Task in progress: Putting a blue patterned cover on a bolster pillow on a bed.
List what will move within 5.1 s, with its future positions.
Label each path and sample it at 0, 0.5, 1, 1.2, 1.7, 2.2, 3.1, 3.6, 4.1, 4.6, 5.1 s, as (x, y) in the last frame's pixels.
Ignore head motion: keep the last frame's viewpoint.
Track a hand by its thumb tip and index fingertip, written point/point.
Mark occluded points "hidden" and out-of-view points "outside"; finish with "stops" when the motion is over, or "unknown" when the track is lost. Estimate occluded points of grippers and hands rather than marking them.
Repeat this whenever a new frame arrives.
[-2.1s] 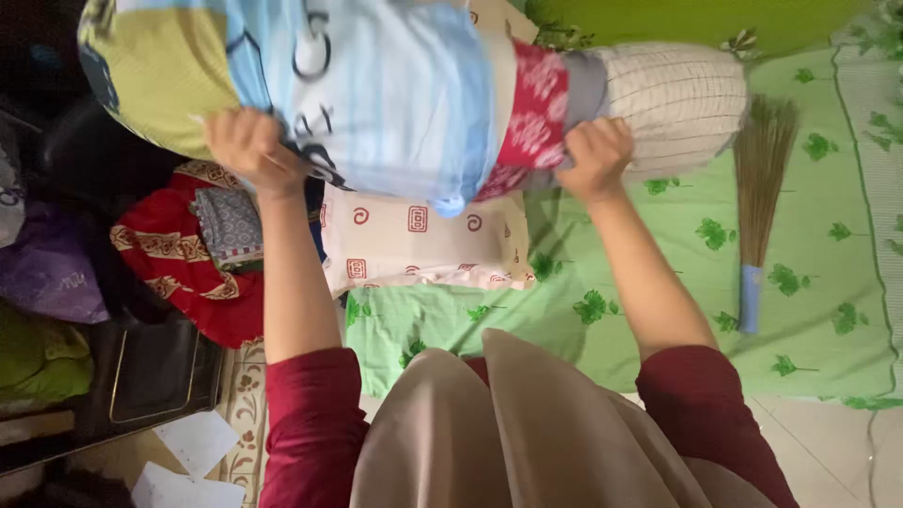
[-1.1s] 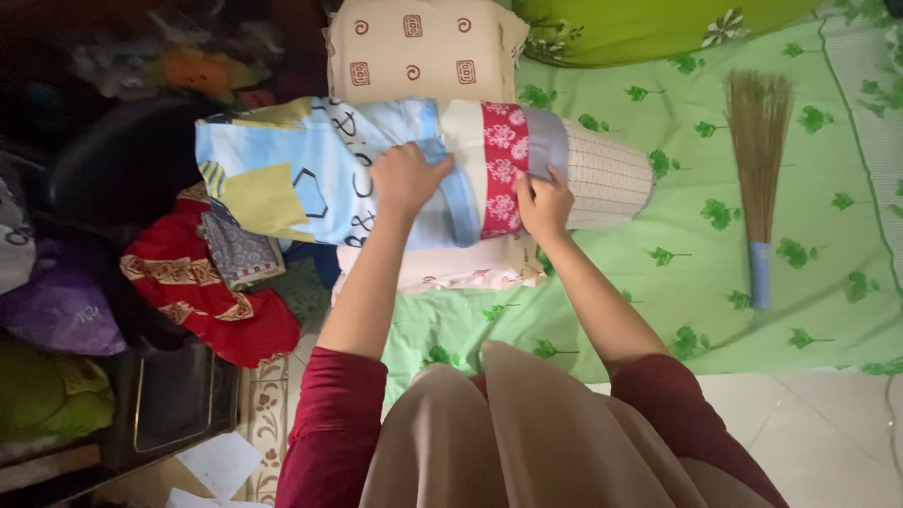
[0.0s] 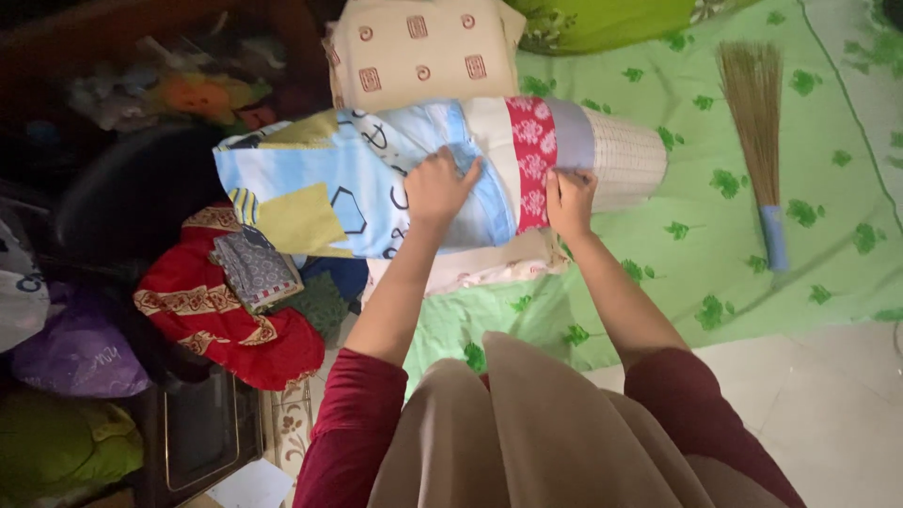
bolster pillow with red, grey and checked bands: (501, 167) (518, 157) (538, 160) (547, 155) (540, 152) (522, 161) (542, 160) (559, 159) (550, 166) (537, 177) (534, 208)
blue patterned bolster cover: (364, 181) (377, 179) (403, 178) (418, 174) (416, 174) (400, 185) (422, 181) (437, 179) (426, 186) (407, 195) (398, 225)
left hand: (481, 160)/(446, 167) (475, 157)/(448, 166) (444, 171)/(423, 176) (440, 178)/(421, 183) (436, 177)/(417, 182) (436, 177)/(416, 181) (461, 173)/(423, 178) (462, 176)/(427, 181) (460, 178)/(426, 183) (459, 188)/(428, 194) (473, 216)/(441, 217)
right hand: (550, 175)/(547, 177) (541, 132)/(550, 112) (509, 157)/(515, 122) (504, 162)/(509, 127) (501, 163)/(507, 126) (502, 163)/(506, 126) (506, 166)/(511, 129) (511, 171)/(516, 132) (512, 175)/(516, 135) (513, 182)/(518, 142) (527, 205)/(532, 166)

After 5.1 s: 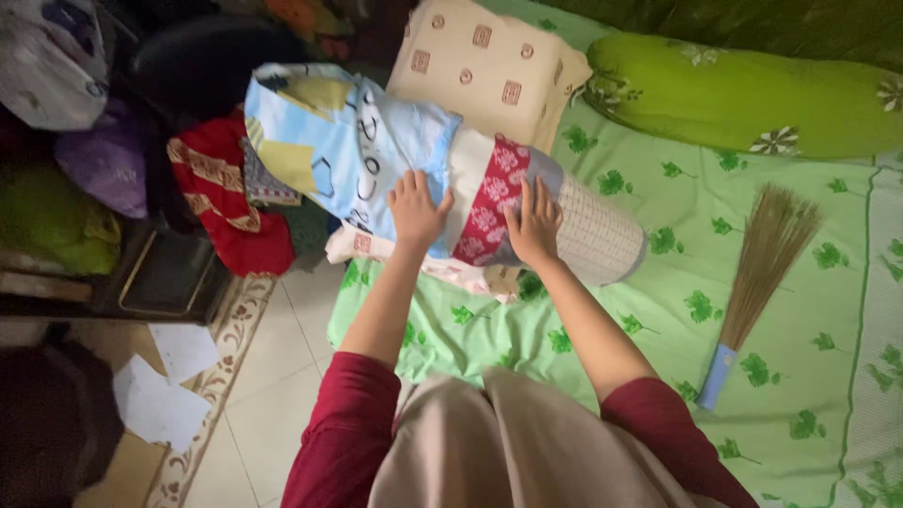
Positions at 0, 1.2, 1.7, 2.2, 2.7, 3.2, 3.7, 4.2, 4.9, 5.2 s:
bolster pillow with red, grey and checked bands: (473, 193) (498, 219) (505, 203) (508, 189) (541, 109) (556, 151) (556, 151) (577, 158) (559, 186) (569, 128)
blue patterned bolster cover: (353, 152) (389, 165) (390, 155) (408, 140) (423, 98) (438, 138) (438, 138) (467, 148) (435, 191) (405, 169)
cream pillow with red motifs: (473, 102) (473, 102) (473, 102) (473, 102) (473, 102) (432, 250) (440, 291) (446, 283) (471, 134) (458, 119)
left hand: (451, 191)/(423, 179) (490, 227)/(467, 208) (488, 211)/(479, 207) (422, 214)/(415, 217) (376, 162)/(333, 156) (360, 204)/(342, 191) (357, 248)/(373, 242) (360, 266)/(380, 253) (283, 247)/(293, 241) (317, 201)/(260, 197)
right hand: (504, 205)/(525, 174) (504, 259)/(515, 226) (502, 255)/(514, 228) (525, 219)/(537, 192) (585, 137)/(593, 117) (578, 231)/(610, 224) (539, 266)/(526, 263) (543, 257)/(545, 248) (558, 279)/(582, 273) (532, 250)/(560, 187)

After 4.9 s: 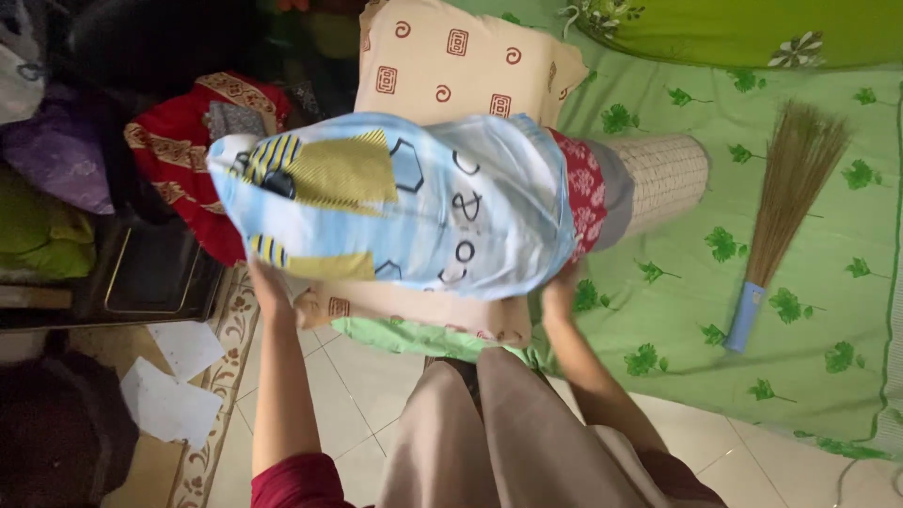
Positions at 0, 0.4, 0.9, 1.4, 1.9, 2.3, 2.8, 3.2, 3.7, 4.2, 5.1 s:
bolster pillow with red, grey and checked bands: (529, 200) (518, 161) outside outside (530, 119) (467, 176) (399, 215) (375, 241) (412, 285) (464, 261) (408, 272)
blue patterned bolster cover: (395, 205) (365, 174) (378, 108) (383, 79) (363, 163) (343, 190) (300, 199) (272, 205) (289, 240) (330, 246) (283, 261)
left hand: (266, 253)/(277, 244) (287, 206)/(227, 209) (337, 165)/(314, 142) (346, 154)/(330, 136) (323, 144)/(320, 160) (363, 196)/(334, 187) (357, 182)/(330, 177) (360, 172)/(334, 163) (447, 203)/(427, 161) (448, 223)/(449, 188) (447, 223)/(438, 201)
right hand: (560, 253)/(586, 242) (527, 229)/(552, 158) (507, 212)/(520, 150) (506, 211)/(515, 148) (486, 186)/(492, 161) (445, 225)/(453, 186) (443, 206)/(451, 174) (454, 220)/(461, 182) (468, 262)/(472, 229) (494, 206)/(523, 149) (474, 210)/(497, 189)

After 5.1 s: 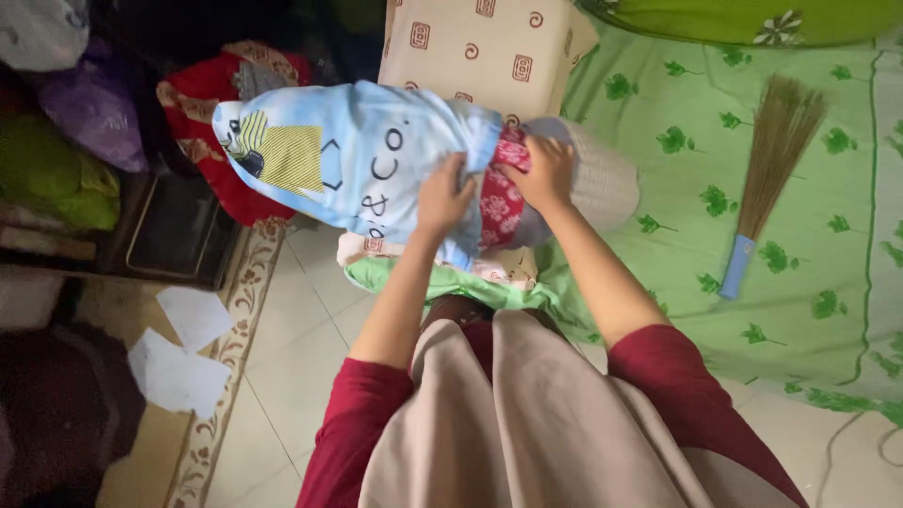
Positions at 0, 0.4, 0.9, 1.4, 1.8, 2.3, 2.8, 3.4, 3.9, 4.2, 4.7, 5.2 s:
bolster pillow with red, grey and checked bands: (477, 176) (481, 177) (491, 190) (495, 192) (513, 144) (494, 138) (483, 164) (476, 176) (469, 178) (468, 179) (471, 192) (476, 179)
blue patterned bolster cover: (360, 162) (357, 153) (364, 166) (361, 159) (381, 108) (370, 93) (363, 111) (359, 116) (358, 119) (369, 125) (373, 166) (350, 163)
left hand: (472, 178)/(463, 156) (491, 170)/(478, 155) (517, 153)/(480, 144) (497, 142)/(481, 160) (543, 90)/(520, 121) (455, 186)/(451, 202) (517, 155)/(475, 146) (511, 136)/(500, 131) (517, 177)/(520, 180) (486, 139)/(483, 129) (383, 129)/(348, 103) (355, 110)/(341, 125)
right hand: (496, 167)/(520, 146) (503, 167)/(534, 148) (519, 187)/(537, 159) (522, 197)/(536, 167) (530, 132)/(550, 116) (515, 180)/(535, 139) (505, 223)/(515, 192) (511, 180)/(520, 169) (521, 146)/(508, 153) (514, 163)/(513, 172) (520, 168)/(544, 146) (537, 146)/(552, 149)

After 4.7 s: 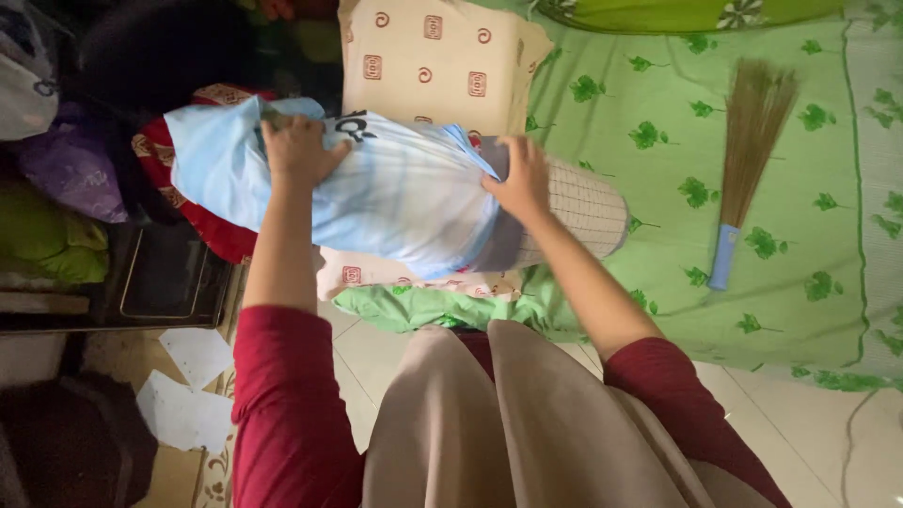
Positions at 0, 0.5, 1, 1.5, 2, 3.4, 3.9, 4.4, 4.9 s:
bolster pillow with red, grey and checked bands: (440, 198) (440, 185) (464, 144) (439, 156) (442, 156) (454, 147) (462, 169) (458, 175) (456, 180)
blue patterned bolster cover: (339, 183) (312, 184) (338, 163) (332, 166) (326, 175) (338, 161) (361, 175) (359, 177) (358, 182)
left hand: (347, 145)/(311, 123) (310, 132)/(299, 148) (350, 173)/(345, 182) (269, 162)/(233, 148) (271, 151)/(234, 134) (461, 126)/(445, 138) (509, 141)/(489, 148) (503, 124)/(473, 118) (523, 134)/(514, 134)
right hand: (483, 169)/(505, 144) (498, 145)/(514, 146) (513, 152)/(528, 133) (468, 154)/(475, 132) (463, 154)/(472, 138) (523, 177)/(518, 158) (506, 186)/(503, 171) (523, 138)/(540, 109) (532, 150)/(531, 148)

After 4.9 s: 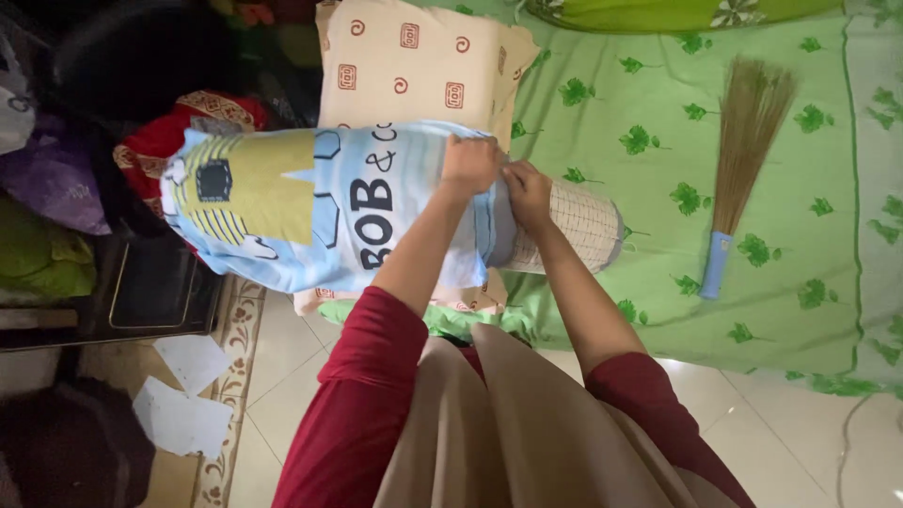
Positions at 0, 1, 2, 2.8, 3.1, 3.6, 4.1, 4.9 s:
bolster pillow with red, grey and checked bands: (430, 200) (424, 207) (402, 185) (399, 188) (404, 196) (401, 202) stops
blue patterned bolster cover: (332, 205) (323, 221) (286, 195) (283, 191) (282, 195) (298, 203) (305, 195) (308, 205)
left hand: (496, 153)/(488, 152) (328, 142)/(313, 168) (357, 182)/(339, 166) (405, 181)/(390, 187) (443, 183)/(435, 186) (436, 181)/(429, 169) (449, 164)/(437, 162) (456, 215)/(451, 197)
right hand: (505, 170)/(504, 167) (507, 157)/(512, 176) (422, 192)/(431, 159) (464, 221)/(469, 188) (430, 216)/(437, 186) (458, 209)/(461, 180) (470, 184)/(481, 177) (467, 245)/(482, 193)

